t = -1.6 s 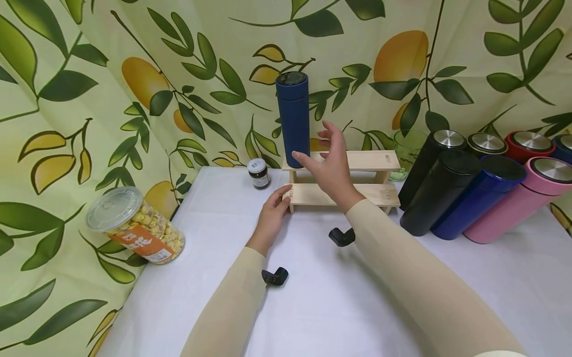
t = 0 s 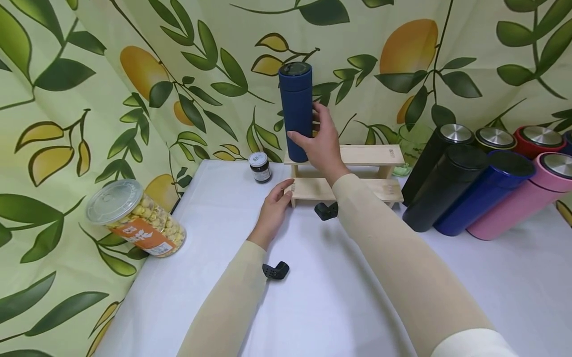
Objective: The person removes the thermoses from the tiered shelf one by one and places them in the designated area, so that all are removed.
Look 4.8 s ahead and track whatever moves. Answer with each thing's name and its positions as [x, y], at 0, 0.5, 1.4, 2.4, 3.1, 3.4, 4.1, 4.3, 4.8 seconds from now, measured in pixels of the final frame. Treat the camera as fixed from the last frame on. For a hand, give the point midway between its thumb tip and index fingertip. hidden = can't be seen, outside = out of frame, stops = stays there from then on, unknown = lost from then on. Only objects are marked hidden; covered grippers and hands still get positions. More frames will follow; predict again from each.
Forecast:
matte navy blue thermos: [298, 111] [302, 116] [340, 168] [410, 201] [469, 212] [502, 212] [544, 218] [551, 221] [557, 226]
right hand: [302, 115] [306, 121] [345, 174] [415, 211] [471, 223] [503, 223] [545, 220] [563, 221] outside

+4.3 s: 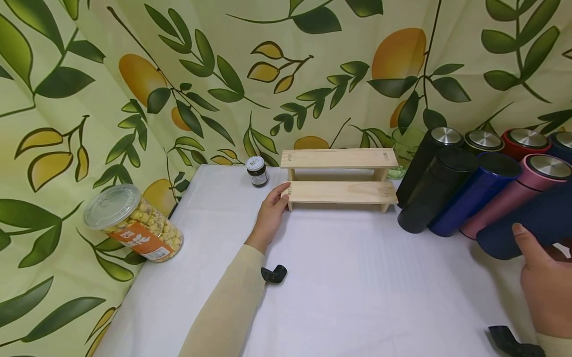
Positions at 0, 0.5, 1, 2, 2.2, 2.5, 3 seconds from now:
right hand: [551, 220] [566, 219] [566, 224] [558, 219] stops

